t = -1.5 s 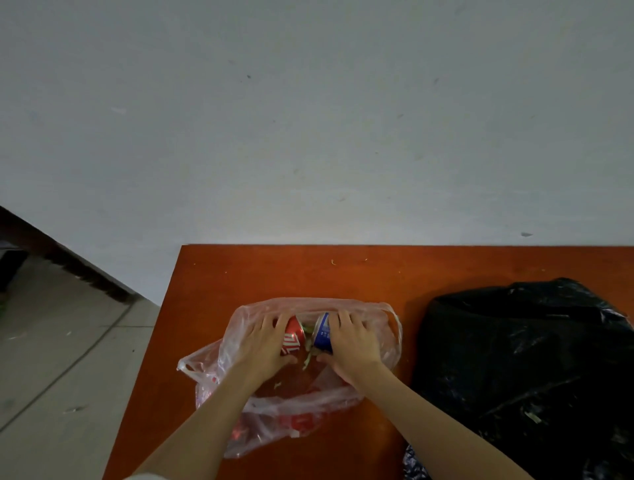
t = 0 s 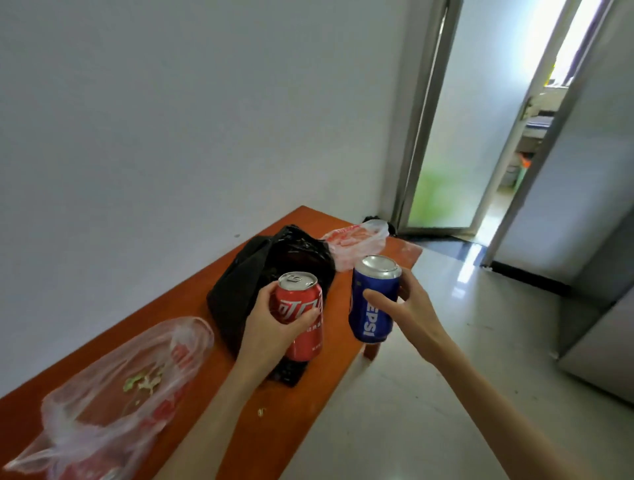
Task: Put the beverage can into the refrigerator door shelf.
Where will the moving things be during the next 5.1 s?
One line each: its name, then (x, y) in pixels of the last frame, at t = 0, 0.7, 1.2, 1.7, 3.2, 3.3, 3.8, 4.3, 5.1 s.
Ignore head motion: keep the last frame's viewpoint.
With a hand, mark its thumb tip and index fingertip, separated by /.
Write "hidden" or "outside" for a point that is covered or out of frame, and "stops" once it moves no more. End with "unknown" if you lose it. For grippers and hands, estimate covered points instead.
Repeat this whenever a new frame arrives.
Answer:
red Coca-Cola can: (299, 317) outside outside outside outside outside outside outside hidden
blue Pepsi can: (374, 299) outside outside outside outside outside outside outside hidden
left hand: (317, 310)/(286, 276) outside outside outside outside outside outside outside outside
right hand: (364, 292)/(378, 264) outside outside outside outside outside outside outside outside

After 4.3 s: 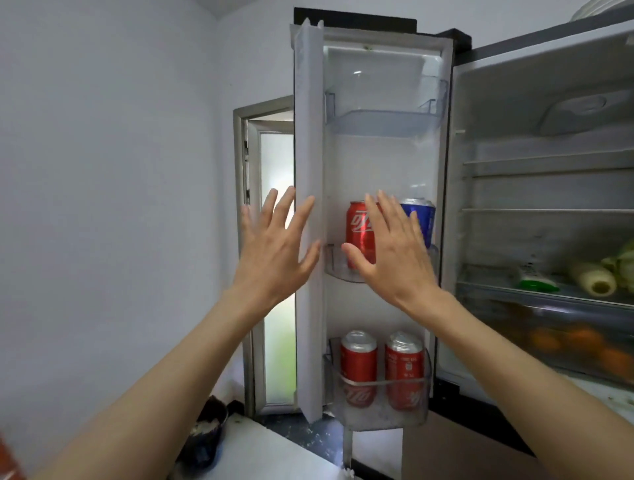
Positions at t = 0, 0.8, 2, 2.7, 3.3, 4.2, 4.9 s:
right hand: (343, 241)/(369, 189) outside unknown

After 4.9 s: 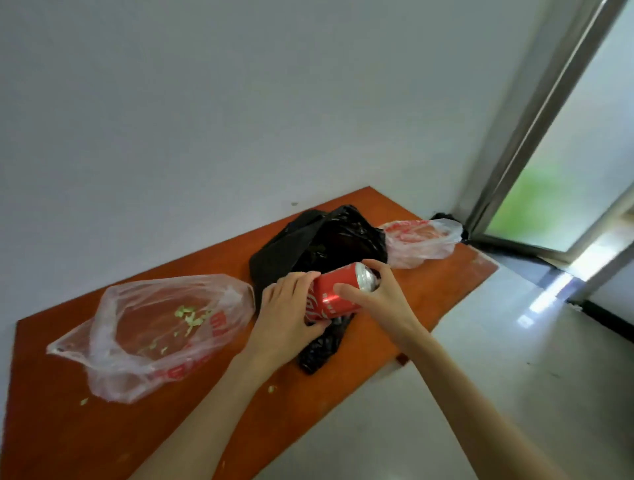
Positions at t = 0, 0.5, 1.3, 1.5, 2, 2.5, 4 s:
red Coca-Cola can: (339, 291) outside hidden hidden hidden hidden hidden
left hand: (334, 317)/(319, 266) outside outside outside unknown
right hand: (334, 285)/(358, 257) outside unknown

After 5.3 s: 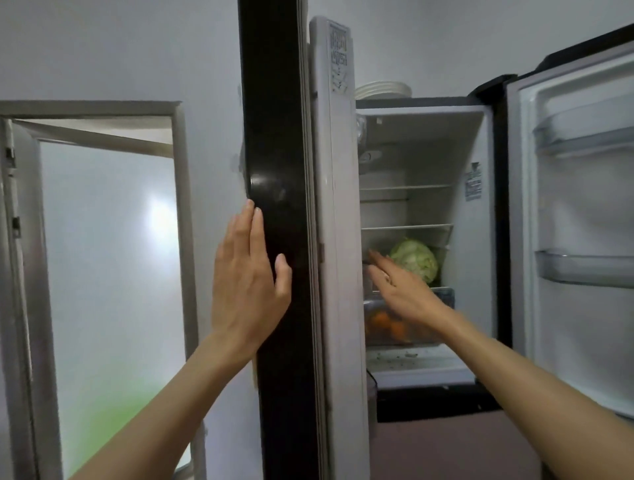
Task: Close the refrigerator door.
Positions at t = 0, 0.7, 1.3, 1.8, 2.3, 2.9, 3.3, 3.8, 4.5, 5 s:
fridge door with torn white paper: (297, 257) (321, 244) (316, 235) (313, 237) (317, 244) stops
fridge door with cream paper and sticker: (577, 247) (577, 247) (577, 247) (577, 247) (577, 247) outside outside (577, 245) (449, 243) (420, 252)
left hand: (286, 252)/(263, 209) (370, 275)/(359, 235) (368, 297)/(355, 246) (367, 289)/(357, 247) (527, 280)/(529, 246) (592, 285)/(590, 245) (527, 272)/(503, 252) (439, 268)/(422, 241) (354, 285)/(340, 255) (354, 282)/(339, 255)
right hand: (367, 267)/(366, 248) (386, 294)/(384, 247) (383, 295)/(390, 251) (389, 281)/(393, 245) (586, 271)/(590, 250) (628, 284)/(618, 261) (628, 285)/(623, 249) (518, 290)/(519, 250) (407, 274)/(418, 243) (403, 265)/(408, 242)

